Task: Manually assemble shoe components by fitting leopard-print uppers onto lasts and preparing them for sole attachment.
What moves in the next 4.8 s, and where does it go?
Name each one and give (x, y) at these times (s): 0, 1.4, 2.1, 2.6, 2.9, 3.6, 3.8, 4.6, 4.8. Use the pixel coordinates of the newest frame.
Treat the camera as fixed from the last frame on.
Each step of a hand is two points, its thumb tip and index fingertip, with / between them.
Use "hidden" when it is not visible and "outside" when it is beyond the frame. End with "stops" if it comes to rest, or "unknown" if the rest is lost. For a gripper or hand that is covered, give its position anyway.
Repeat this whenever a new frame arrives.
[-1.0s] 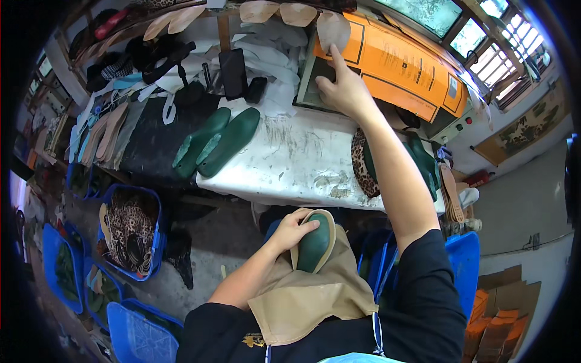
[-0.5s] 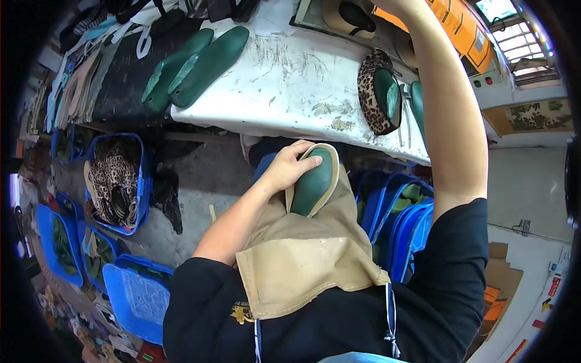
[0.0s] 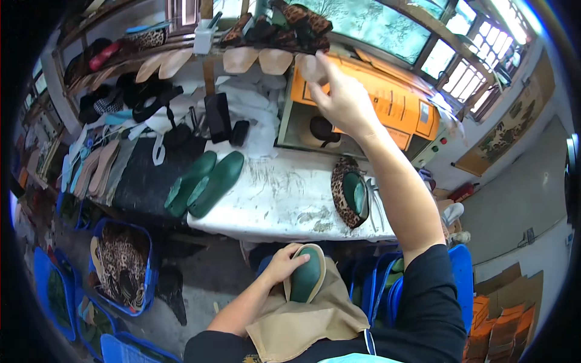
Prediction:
brown insole: (311, 66) (354, 182) (324, 266) (315, 274) stops
left hand: (308, 257)/(308, 250) (306, 252)/(309, 248) (314, 244)/(317, 239) (314, 246)/(317, 241) (315, 247)/(318, 242) (313, 246)/(317, 243) (313, 246)/(317, 243) (310, 242)/(313, 242) (305, 233)/(314, 241)
right hand: (314, 85)/(323, 56) (358, 191)/(356, 179) (335, 271)/(327, 257) (324, 276)/(317, 265) (323, 276)/(316, 266) (323, 274)/(317, 265) (322, 276)/(315, 267) (319, 275)/(321, 274) (320, 273)/(327, 277)

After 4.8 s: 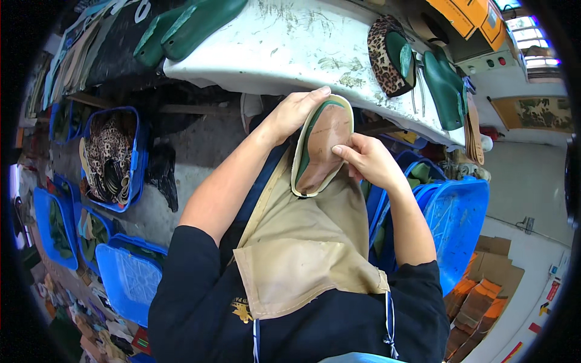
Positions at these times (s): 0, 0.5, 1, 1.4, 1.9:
metal lasting pliers: (418, 83) (418, 83) (418, 83) (412, 73) (394, 136)
left hand: (325, 89)/(335, 105) (331, 111)/(333, 112) stops
right hand: (336, 149)/(343, 158) (333, 147)/(344, 156) (336, 143)/(346, 150) (408, 91)/(419, 81) (396, 147)/(406, 146)

